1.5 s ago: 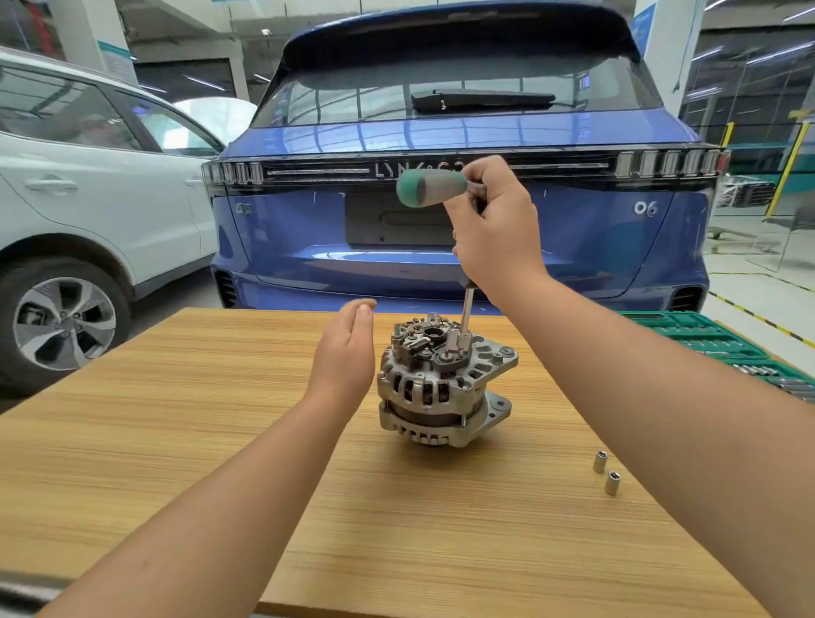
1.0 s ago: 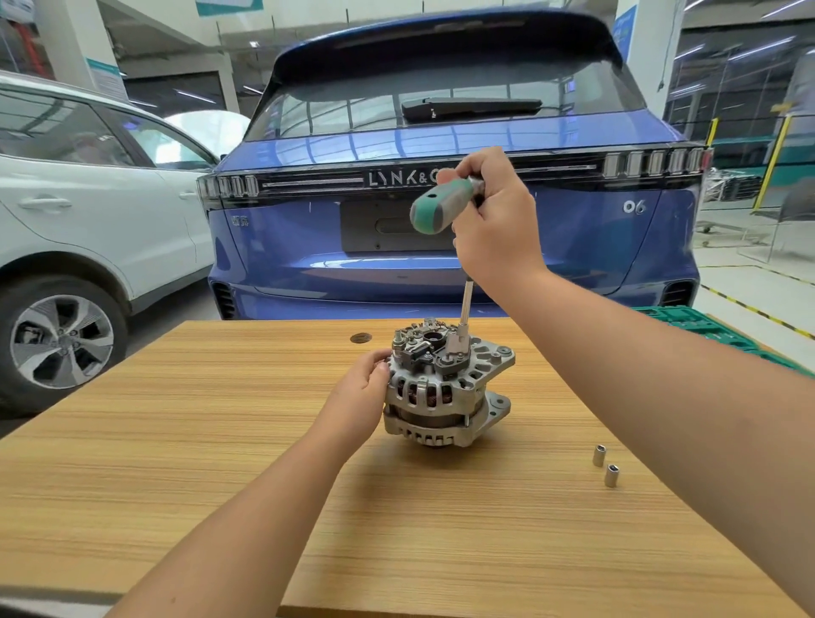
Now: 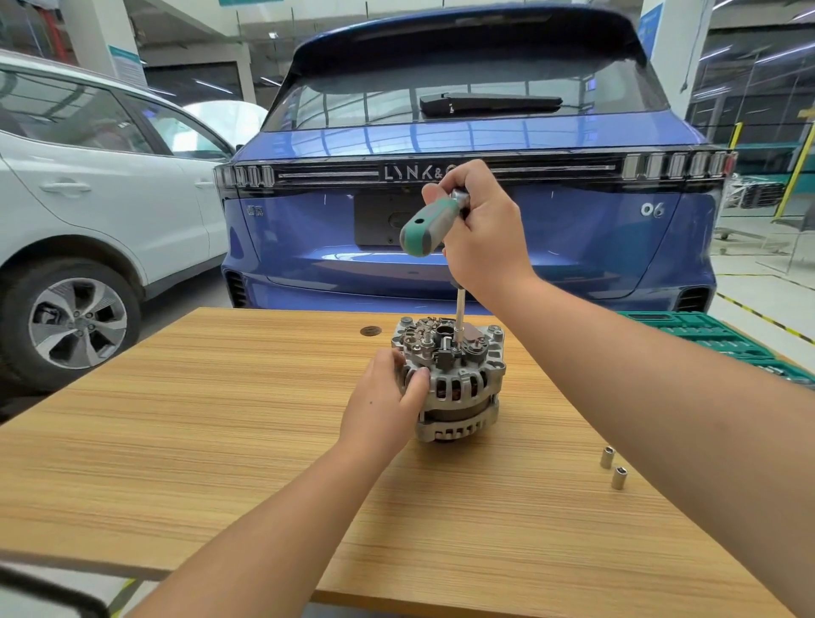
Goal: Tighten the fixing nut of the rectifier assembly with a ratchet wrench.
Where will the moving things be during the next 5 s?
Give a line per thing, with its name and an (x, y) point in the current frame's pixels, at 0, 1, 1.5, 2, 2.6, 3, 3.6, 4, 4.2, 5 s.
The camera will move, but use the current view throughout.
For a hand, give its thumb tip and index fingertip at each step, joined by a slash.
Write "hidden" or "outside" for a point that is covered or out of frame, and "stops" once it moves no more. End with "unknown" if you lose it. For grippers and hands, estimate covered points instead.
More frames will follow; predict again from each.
ratchet wrench with green-grey handle and black extension driver: (452, 208) (450, 208) (432, 197) (464, 219) (421, 193) (460, 240) (453, 196) (393, 190) (455, 244) (440, 185)
left hand: (422, 365)/(410, 363) (468, 366)/(459, 333) (462, 310)/(462, 327) (468, 314)/(479, 332) (469, 318)/(482, 331) (468, 309)/(482, 330) (465, 311)/(480, 331) (465, 312)/(480, 331) (466, 310)/(480, 331) (463, 314)/(477, 337)
right hand: (433, 193)/(441, 198) (431, 210)/(434, 203) (417, 205)/(428, 204) (439, 179)/(450, 198) (427, 202)/(422, 185) (439, 182)/(448, 202) (455, 174)/(443, 149) (401, 183)/(424, 203) (427, 183)/(441, 202) (444, 186)/(443, 206)

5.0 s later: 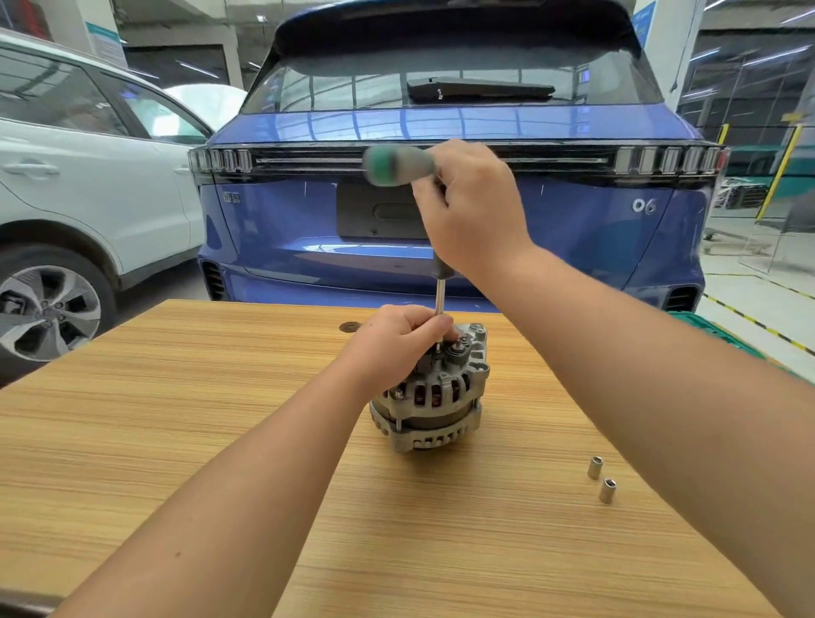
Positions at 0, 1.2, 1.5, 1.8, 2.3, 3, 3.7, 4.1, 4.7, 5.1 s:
ratchet wrench with green-grey handle and black extension driver: (418, 166) (474, 181) (447, 177) (389, 177) (443, 215) (454, 177) (467, 164) (455, 218) (444, 176) (385, 174)
right hand: (422, 166)/(422, 190) (470, 163)/(460, 168) (454, 150)/(444, 142) (398, 181)/(397, 177) (413, 163)/(428, 189) (452, 156)/(442, 154) (440, 161)/(421, 161) (433, 154)/(447, 181) (441, 146)/(457, 156) (375, 181)/(395, 180)

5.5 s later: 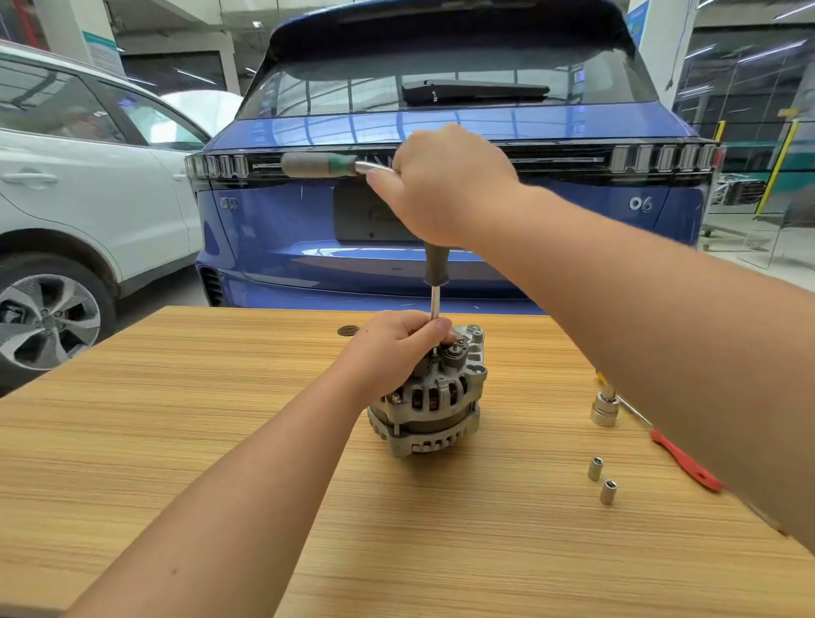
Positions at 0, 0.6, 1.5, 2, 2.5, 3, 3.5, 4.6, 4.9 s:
ratchet wrench with green-grey handle and black extension driver: (367, 168) (422, 182) (409, 168) (437, 227) (445, 180) (389, 169) (441, 205) (446, 172) (451, 185)
right hand: (378, 165)/(420, 193) (403, 165)/(392, 177) (398, 176)/(410, 178) (410, 162)/(422, 180) (440, 153)/(438, 146) (389, 174)/(394, 181) (411, 165)/(409, 186) (416, 158)/(422, 161) (449, 166)/(437, 179)

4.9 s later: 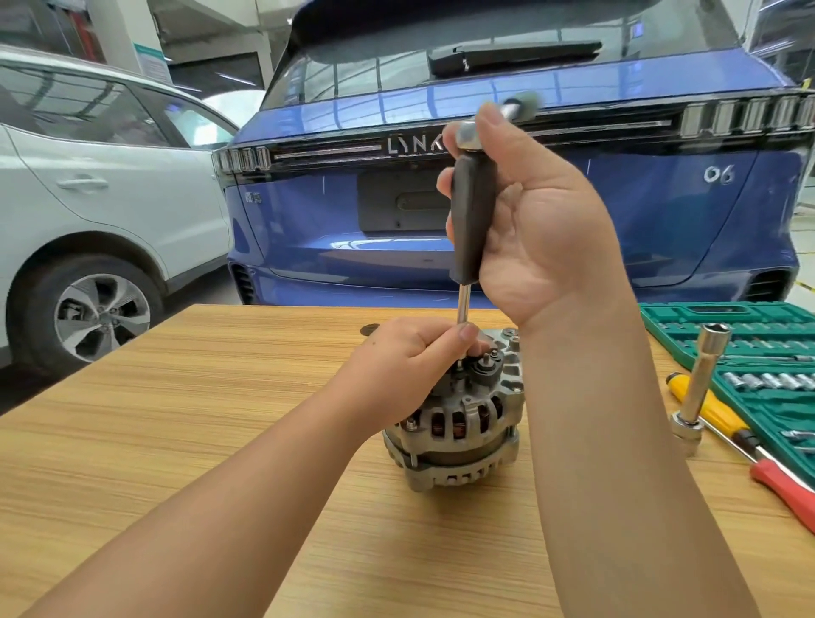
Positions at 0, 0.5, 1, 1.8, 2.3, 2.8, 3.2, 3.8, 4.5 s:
ratchet wrench with green-grey handle and black extension driver: (474, 147) (441, 139) (484, 138) (456, 141) (491, 139) (457, 134) (429, 137) (479, 137) (442, 134)
left hand: (471, 316)/(491, 355) (470, 320)/(490, 351) (478, 322)/(496, 354) (471, 325)/(495, 339) (473, 325)/(495, 350) stops
right hand: (471, 119)/(455, 139) (456, 124)/(422, 90) (484, 102)/(455, 119) (483, 112)/(432, 85) (489, 110)/(476, 138) (446, 161)/(430, 99) (441, 127)/(431, 102) (436, 171)/(466, 128) (459, 106)/(471, 119)

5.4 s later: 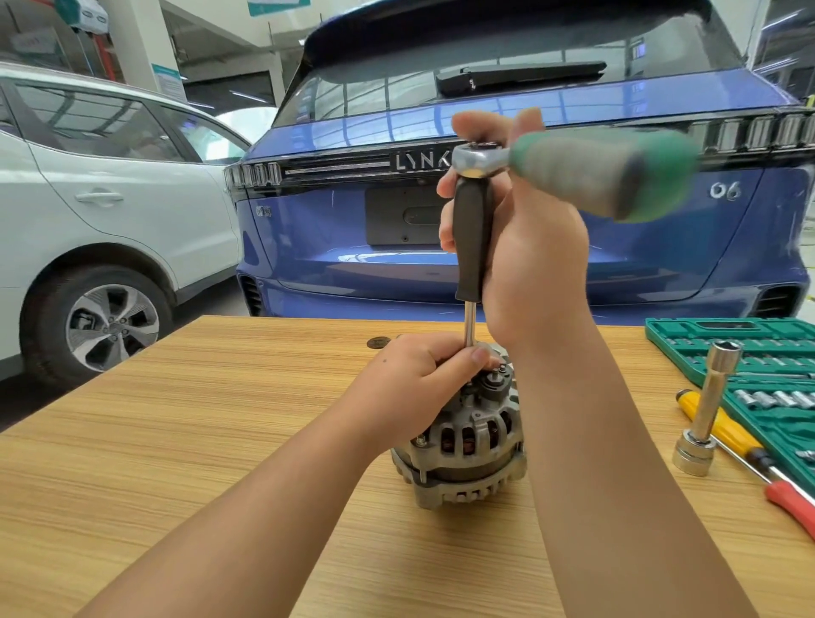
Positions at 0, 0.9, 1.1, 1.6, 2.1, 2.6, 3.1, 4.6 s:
left hand: (485, 342)/(499, 372) (482, 341)/(498, 364) (482, 344)/(492, 364) (482, 346)/(489, 369) (481, 344)/(484, 372) (481, 345)/(485, 366) (485, 350)/(482, 373) (485, 348)/(469, 390)
right hand: (513, 135)/(452, 141) (451, 192)/(457, 140) (503, 145)/(461, 157) (474, 148)/(458, 164) (438, 200)/(471, 131) (560, 129)/(459, 128) (497, 138)/(484, 154) (443, 192)/(445, 135)

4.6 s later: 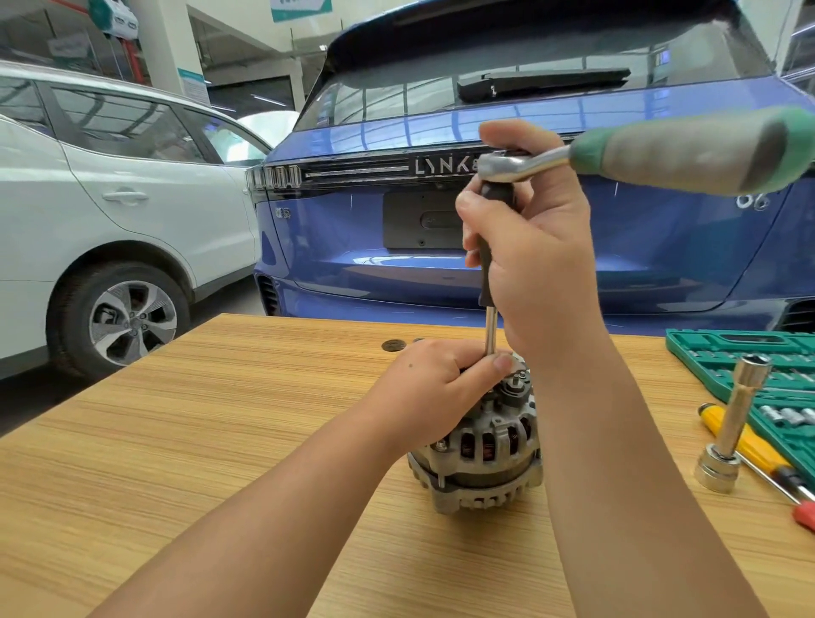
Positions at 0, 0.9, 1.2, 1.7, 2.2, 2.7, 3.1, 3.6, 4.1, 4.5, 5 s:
ratchet wrench with green-grey handle and black extension driver: (504, 168) (506, 165) (493, 167) (529, 167) (504, 162) (504, 168) (537, 168) (469, 171) (536, 167) (510, 167) (490, 169)
left hand: (505, 354)/(488, 395) (500, 354)/(511, 363) (501, 355)/(506, 375) (505, 359)/(501, 390) (495, 343)/(509, 367) (498, 346)/(509, 377) (503, 352)/(509, 376) (496, 352)/(491, 391) (504, 355)/(515, 390) (503, 354)/(501, 387) (501, 351)/(505, 382)
right hand: (470, 198)/(475, 142) (464, 205)/(496, 148) (490, 194)/(468, 143) (483, 155)/(503, 171) (466, 205)/(480, 140) (522, 146)/(487, 149) (561, 124)/(523, 153) (466, 188)/(439, 152) (490, 158)/(508, 167) (462, 199)/(485, 164) (485, 193)/(463, 134)

